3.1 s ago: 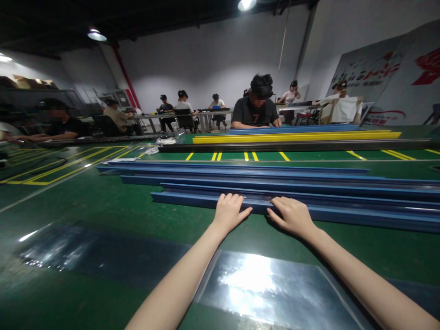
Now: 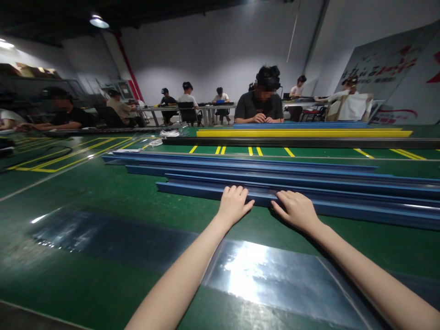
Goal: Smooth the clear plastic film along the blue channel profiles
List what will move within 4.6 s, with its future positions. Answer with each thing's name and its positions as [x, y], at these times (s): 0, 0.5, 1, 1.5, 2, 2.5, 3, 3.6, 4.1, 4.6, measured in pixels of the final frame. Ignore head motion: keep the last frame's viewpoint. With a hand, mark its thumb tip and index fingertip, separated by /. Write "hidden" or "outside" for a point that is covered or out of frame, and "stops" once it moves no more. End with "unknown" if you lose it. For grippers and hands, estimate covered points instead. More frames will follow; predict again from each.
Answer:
left hand: [253, 201]/[245, 196] [253, 201]/[246, 196] [253, 201]/[246, 196] [253, 201]/[246, 196] [253, 201]/[245, 195] [253, 201]/[246, 195] [252, 200]/[246, 196] [250, 201]/[246, 195] [251, 206]/[245, 203] [233, 204]/[231, 201]
right hand: [272, 202]/[277, 201] [272, 202]/[277, 201] [272, 202]/[277, 201] [273, 202]/[277, 201] [272, 202]/[277, 200] [272, 202]/[277, 201] [273, 204]/[277, 202] [278, 203]/[276, 201] [281, 207]/[283, 210] [277, 206]/[277, 206]

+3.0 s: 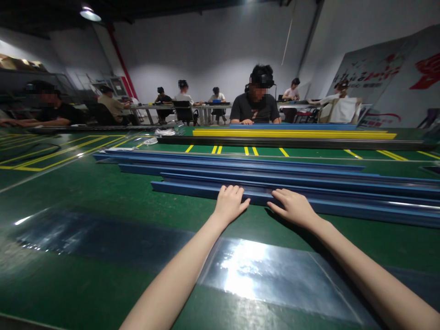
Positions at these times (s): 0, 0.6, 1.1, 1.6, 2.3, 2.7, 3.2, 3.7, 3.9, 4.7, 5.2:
blue channel profile: [304, 197] [305, 197] [297, 202] [297, 201] [294, 200] [295, 201] [295, 201] [298, 200] [311, 201] [342, 208] [341, 207]
left hand: [249, 199]/[243, 195] [247, 200]/[243, 195] [247, 204]/[242, 202] [229, 203]/[228, 200] [222, 202]/[222, 198] [222, 202]/[220, 198] [224, 203]/[214, 194] [228, 204]/[219, 192] [239, 204]/[226, 195] [233, 205]/[231, 200] [231, 203]/[227, 199]
right hand: [269, 203]/[272, 201] [274, 202]/[272, 200] [277, 205]/[279, 208] [272, 205]/[272, 205] [240, 205]/[240, 202] [230, 201]/[234, 201] [230, 201]/[238, 205] [234, 200]/[242, 206] [245, 201]/[253, 207] [266, 205]/[276, 212] [253, 203]/[258, 204]

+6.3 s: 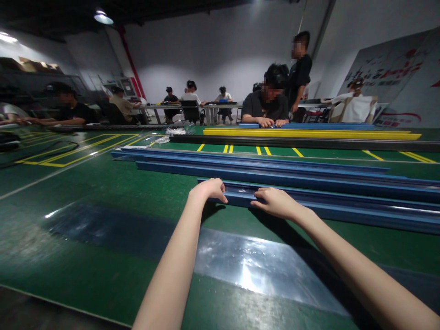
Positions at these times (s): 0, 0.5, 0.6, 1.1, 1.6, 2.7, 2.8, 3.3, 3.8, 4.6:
blue channel profile: [364, 208] [358, 208] [358, 206] [352, 208] [351, 208] [350, 209] [350, 209] [353, 210] [365, 211] [375, 212]
left hand: [225, 203]/[224, 197] [217, 201]/[217, 188] [216, 201]/[216, 186] [213, 202]/[211, 192] [212, 201]/[210, 191] [208, 200]/[204, 192] [208, 199]/[205, 190] [212, 199]/[216, 194] [227, 197]/[233, 197] [280, 206]/[275, 202]
right hand: [251, 202]/[257, 204] [243, 201]/[247, 202] [242, 200]/[244, 201] [234, 200]/[237, 197] [228, 202]/[233, 196] [228, 202]/[234, 197] [228, 202]/[233, 197] [228, 197]/[232, 199] [252, 202]/[251, 203] [305, 205]/[308, 210]

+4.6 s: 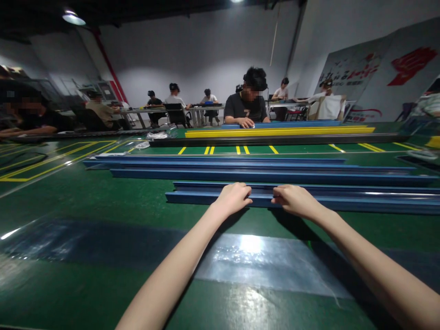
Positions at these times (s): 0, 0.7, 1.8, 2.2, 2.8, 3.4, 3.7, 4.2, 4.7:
blue channel profile: [327, 198] [293, 198] [272, 196] [250, 197] [246, 196] stops
left hand: [251, 201]/[247, 198] [223, 199]/[220, 198] [258, 201]/[252, 197] [227, 199]/[222, 198] [239, 201]/[230, 199] [244, 201]/[236, 199] [229, 198]/[220, 198] [220, 189]/[217, 193] [214, 188]/[212, 186]
right hand: [274, 198]/[278, 202] [244, 197]/[246, 198] [280, 200]/[279, 202] [248, 201]/[249, 202] [293, 203]/[300, 203] [284, 201]/[289, 202] [266, 199]/[270, 200] [265, 198]/[267, 197] [269, 188]/[272, 188]

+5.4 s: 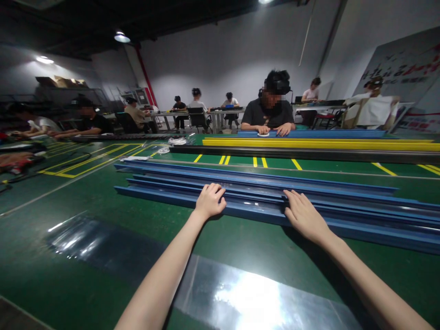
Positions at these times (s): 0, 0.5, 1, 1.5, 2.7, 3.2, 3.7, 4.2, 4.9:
blue channel profile: [259, 207] [258, 203] [258, 196] [258, 198] [264, 201] stops
blue channel profile: [223, 174] [223, 174] [223, 174] [223, 174] [225, 174] [225, 168] [214, 164] [209, 196] [205, 213]
left hand: [223, 198]/[226, 193] [223, 195]/[226, 188] [223, 189]/[224, 184] [226, 185]/[224, 186] [247, 183]/[246, 169] [245, 176]/[244, 159] [242, 177]/[241, 157] [235, 221]/[234, 192] [229, 232]/[228, 207]
right hand: [287, 207]/[284, 193] [284, 203]/[280, 196] [279, 195]/[277, 191] [280, 196]/[279, 191] [268, 182]/[272, 173] [265, 173]/[272, 163] [270, 175]/[279, 162] [270, 222]/[282, 203] [260, 236]/[272, 219]

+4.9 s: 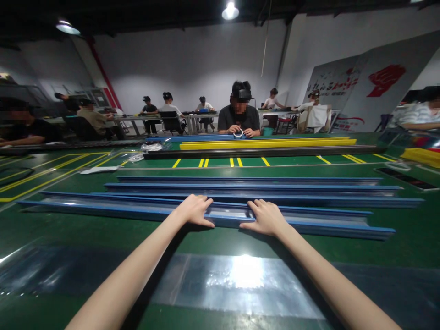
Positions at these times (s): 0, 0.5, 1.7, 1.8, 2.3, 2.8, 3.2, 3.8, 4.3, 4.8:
blue channel profile: [189, 214] [185, 210] [187, 214] [187, 215] [184, 215] [182, 217] [179, 221] [167, 224] [152, 222] [144, 222]
left hand: [213, 227]/[211, 206] [230, 226]/[226, 203] [268, 211]/[258, 207] [267, 212]/[257, 208] [268, 214]/[258, 209] [268, 216]/[259, 210] [267, 219]/[257, 213] [243, 218]/[237, 212] [236, 212]/[231, 213] [231, 212]/[228, 215]
right hand: [240, 225]/[249, 209] [285, 224]/[287, 205] [281, 226]/[286, 204] [281, 227]/[286, 205] [283, 229]/[287, 207] [283, 230]/[289, 210] [282, 235]/[289, 215] [257, 237]/[267, 215] [238, 230]/[250, 212] [242, 232]/[245, 211]

